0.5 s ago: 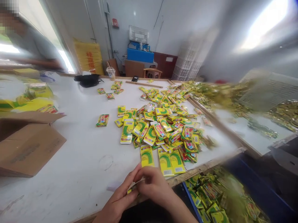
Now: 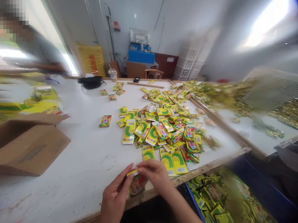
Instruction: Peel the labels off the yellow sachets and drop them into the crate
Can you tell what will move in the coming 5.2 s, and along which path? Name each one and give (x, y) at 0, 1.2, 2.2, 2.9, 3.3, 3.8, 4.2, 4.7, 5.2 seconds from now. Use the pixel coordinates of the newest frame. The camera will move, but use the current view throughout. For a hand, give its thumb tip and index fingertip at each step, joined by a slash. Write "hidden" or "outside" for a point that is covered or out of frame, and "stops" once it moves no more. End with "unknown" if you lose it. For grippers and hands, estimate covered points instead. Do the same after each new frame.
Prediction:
yellow-green sachet: (136, 183) (147, 179) hidden hidden hidden hidden hidden hidden hidden
yellow-green sachet: (148, 154) (148, 154) (143, 175) (150, 179) (147, 179) (148, 175) (149, 177) (148, 178) (150, 177)
left hand: (133, 177)/(132, 166) (137, 174)/(140, 161) (141, 169)/(132, 160) (147, 173)/(149, 166) (145, 173)/(145, 163) (145, 171)/(145, 163) (146, 178)/(149, 166) (144, 180)/(145, 167) (143, 181)/(148, 171)
right hand: (138, 169)/(137, 168) (157, 175)/(155, 172) (148, 173)/(149, 161) (157, 177)/(155, 170) (152, 169)/(147, 167) (150, 166)/(149, 164) (151, 171)/(151, 167) (153, 176)/(149, 173) (152, 176)/(149, 169)

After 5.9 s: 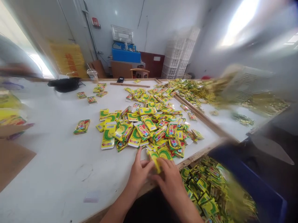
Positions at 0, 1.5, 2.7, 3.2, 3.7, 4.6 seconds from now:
yellow-green sachet: (155, 160) (126, 182) (124, 185) hidden hidden hidden
yellow-green sachet: (166, 155) (166, 155) (166, 155) (166, 155) (152, 165) (124, 187)
left hand: (153, 161)/(142, 147) (122, 177)/(127, 173) (121, 184)/(128, 177) (151, 169)/(146, 158) (150, 164)/(149, 158) (124, 181)/(127, 184)
right hand: (159, 171)/(158, 159) (129, 178)/(127, 173) (130, 182)/(125, 178) unknown

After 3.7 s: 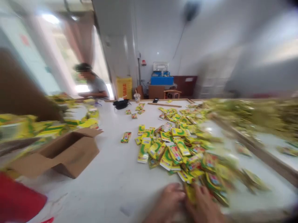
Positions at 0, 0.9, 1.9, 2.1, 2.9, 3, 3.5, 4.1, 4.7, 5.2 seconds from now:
yellow-green sachet: (189, 198) (159, 207) (159, 205) (159, 207) hidden hidden hidden hidden hidden hidden
yellow-green sachet: hidden (155, 160) (155, 160) (155, 160) (158, 155) (156, 168) (159, 206) (154, 202) (156, 206) hidden
yellow-green sachet: hidden (170, 158) (170, 158) (170, 158) (170, 158) (170, 158) (170, 158) (170, 158) (170, 158) (168, 168)
left hand: (186, 193)/(183, 185) (159, 200)/(161, 205) (157, 199)/(161, 193) (155, 203)/(161, 194) (161, 155)/(158, 151) (159, 167)/(156, 164) (157, 198)/(161, 193) (151, 193)/(153, 185) (154, 205)/(160, 201) (168, 167)/(167, 159)

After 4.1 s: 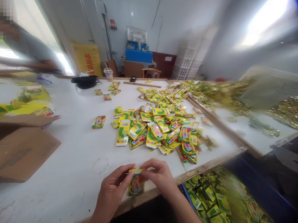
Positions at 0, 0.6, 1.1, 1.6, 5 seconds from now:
yellow-green sachet: (152, 139) (152, 139) (150, 149) (134, 178) hidden
yellow-green sachet: (136, 130) (136, 130) (136, 130) (136, 130) (140, 150)
left hand: (133, 174)/(134, 166) (137, 184)/(142, 179) (149, 146)/(148, 139) (120, 165)/(136, 171) (141, 153)/(136, 141)
right hand: (141, 172)/(141, 169) (148, 177)/(146, 178) (208, 178)/(205, 169) (146, 185)/(140, 173) (181, 167)/(177, 165)

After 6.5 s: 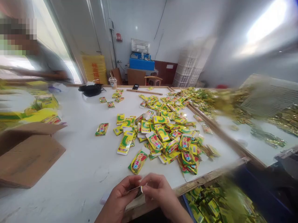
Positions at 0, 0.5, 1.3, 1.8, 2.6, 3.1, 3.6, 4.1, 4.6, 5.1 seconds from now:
yellow-green sachet: (137, 192) (142, 185) (141, 191) (153, 187) hidden hidden hidden hidden hidden hidden
yellow-green sachet: (139, 161) (139, 161) (139, 161) (139, 161) (139, 186) (136, 188) (139, 191) stops
left hand: (140, 186)/(142, 178) (139, 176)/(141, 170) (138, 187)/(141, 176) (139, 176)/(142, 166) (142, 185)/(138, 176) (133, 185)/(124, 179) unknown
right hand: (143, 187)/(142, 186) (149, 175)/(145, 172) (146, 185)/(144, 179) (164, 183)/(164, 185) (150, 174)/(149, 176) (142, 182)/(142, 179) (144, 181)/(138, 174) (141, 179)/(140, 175) (145, 180)/(142, 180) (142, 185)/(139, 181)

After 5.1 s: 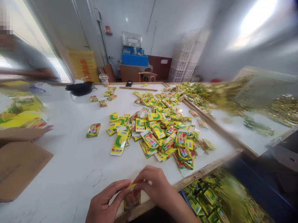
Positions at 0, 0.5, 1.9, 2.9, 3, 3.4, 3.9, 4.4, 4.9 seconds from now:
yellow-green sachet: (150, 139) (150, 139) (150, 139) (134, 183) (134, 186) (136, 191) (135, 189) (135, 193) (140, 192)
left hand: (129, 191)/(130, 183) (130, 194)/(132, 183) (129, 204)/(135, 191) (131, 185)/(132, 178) (128, 190)/(127, 176) (127, 190)/(134, 181) (130, 184)/(132, 177) (130, 191)/(133, 184) (131, 195)/(136, 183)
right hand: (137, 187)/(133, 184) (135, 188)/(132, 187) (143, 194)/(135, 192) (142, 175)/(141, 175) (140, 179)/(140, 180) (142, 185)/(139, 183) (141, 179)/(136, 177) (137, 190)/(136, 182) (151, 188)/(146, 188)

